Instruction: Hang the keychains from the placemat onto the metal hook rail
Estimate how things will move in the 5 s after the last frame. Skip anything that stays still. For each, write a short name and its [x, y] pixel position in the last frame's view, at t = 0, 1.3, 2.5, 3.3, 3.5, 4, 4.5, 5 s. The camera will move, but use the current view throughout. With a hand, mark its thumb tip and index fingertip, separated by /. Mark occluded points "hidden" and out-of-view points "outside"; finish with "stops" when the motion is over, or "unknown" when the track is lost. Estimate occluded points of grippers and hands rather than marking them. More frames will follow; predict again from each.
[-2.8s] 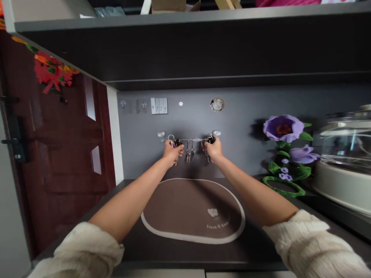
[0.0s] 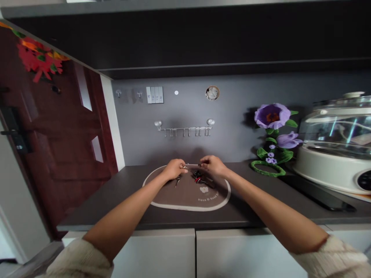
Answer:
pink loop keychain: hidden [178, 167] [172, 168] [171, 171] [173, 168] [179, 171] [172, 173] [176, 164]
silver keys on ring: [186, 167] [173, 184] stops
left hand: [187, 172]/[186, 168] [161, 151]/[159, 169] [170, 171]/[171, 172] [171, 169]/[172, 169] [171, 167]/[172, 166] [175, 167]/[174, 162] [172, 166]/[174, 161] [172, 162]/[174, 161]
right hand: [201, 165]/[199, 163] [204, 150]/[206, 169] [175, 174]/[176, 174] [176, 169]/[176, 172] [177, 166]/[176, 169] [178, 160]/[176, 162] stops

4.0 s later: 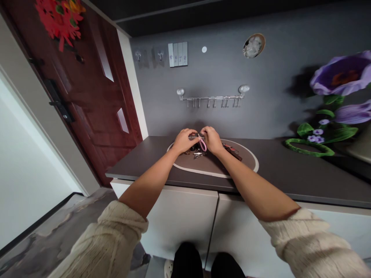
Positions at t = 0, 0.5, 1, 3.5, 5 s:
pink loop keychain: [202, 144] [195, 144] [200, 136] hidden [186, 119]
left hand: [200, 138]/[198, 134] [197, 137]/[198, 133] [198, 133]/[199, 133] [177, 127]/[179, 131] [187, 143]/[188, 143]

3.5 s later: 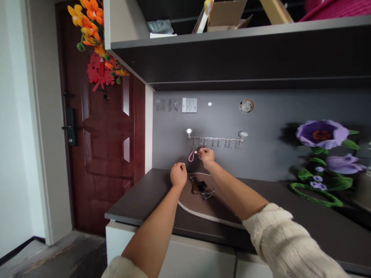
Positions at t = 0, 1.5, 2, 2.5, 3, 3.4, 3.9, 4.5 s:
brown strap keychain: hidden [194, 188] [195, 189] [192, 182] [191, 183] [195, 177] [196, 174] [209, 172]
left hand: [183, 163]/[185, 167] [192, 180]/[192, 180] [191, 178]/[192, 179] [191, 169]/[193, 171] [195, 168]/[197, 170] [194, 167]/[196, 169] [194, 164]/[194, 164] [191, 165]/[193, 166]

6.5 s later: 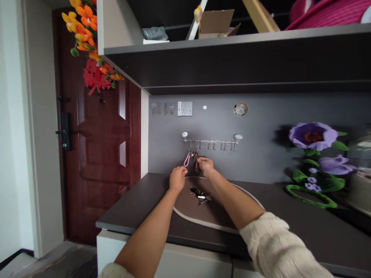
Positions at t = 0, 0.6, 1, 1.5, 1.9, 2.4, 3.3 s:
black-headed keys on ring: [195, 191] [195, 191] [195, 191] [194, 189] [195, 187] [197, 186] [201, 162]
left hand: [186, 171]/[187, 172] [189, 183]/[191, 182] [188, 187]/[190, 188] [190, 182]/[190, 183] [194, 179]/[193, 179] [196, 179]/[195, 178] [192, 176]/[193, 178]
right hand: [197, 159]/[198, 158] [200, 179]/[199, 176] [199, 187]/[198, 187] [197, 185]/[196, 187] [196, 182]/[196, 181] [197, 180]/[198, 181] [203, 158]/[203, 160]

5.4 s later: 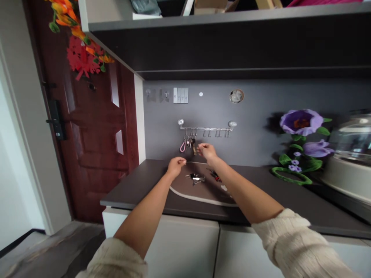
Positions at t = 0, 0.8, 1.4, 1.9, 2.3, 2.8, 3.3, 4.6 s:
black-headed keys on ring: [196, 177] [196, 177] [194, 176] [193, 172] [195, 174] [196, 172] [202, 148] [197, 142]
left hand: [186, 161]/[187, 162] [192, 173]/[195, 173] [190, 168]/[191, 170] [191, 165]/[192, 166] stops
right hand: [200, 146]/[199, 147] [200, 171]/[198, 170] [199, 171]/[198, 171] [195, 168]/[195, 168] [195, 167]/[195, 168] [200, 166]/[200, 167] [203, 145]/[204, 145] [200, 139]/[199, 138]

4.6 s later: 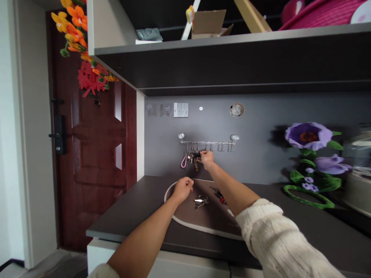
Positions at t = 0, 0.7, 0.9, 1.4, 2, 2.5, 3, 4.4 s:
silver keys on ring: [199, 201] [199, 201] [199, 201] [199, 201] [199, 201] [196, 199] [198, 192] [209, 170]
left hand: [193, 181]/[193, 186] [196, 184]/[196, 185] [196, 186]/[196, 186] [198, 195]/[198, 194] [198, 195]/[196, 196] [197, 187]/[195, 187] [197, 183]/[196, 183] [197, 186]/[198, 189]
right hand: [201, 153]/[200, 152] [204, 153]/[202, 153] [205, 162]/[203, 160] [206, 190]/[203, 187] [205, 192]/[203, 190] [203, 190]/[201, 191] [201, 188]/[200, 188] [209, 165]/[209, 167]

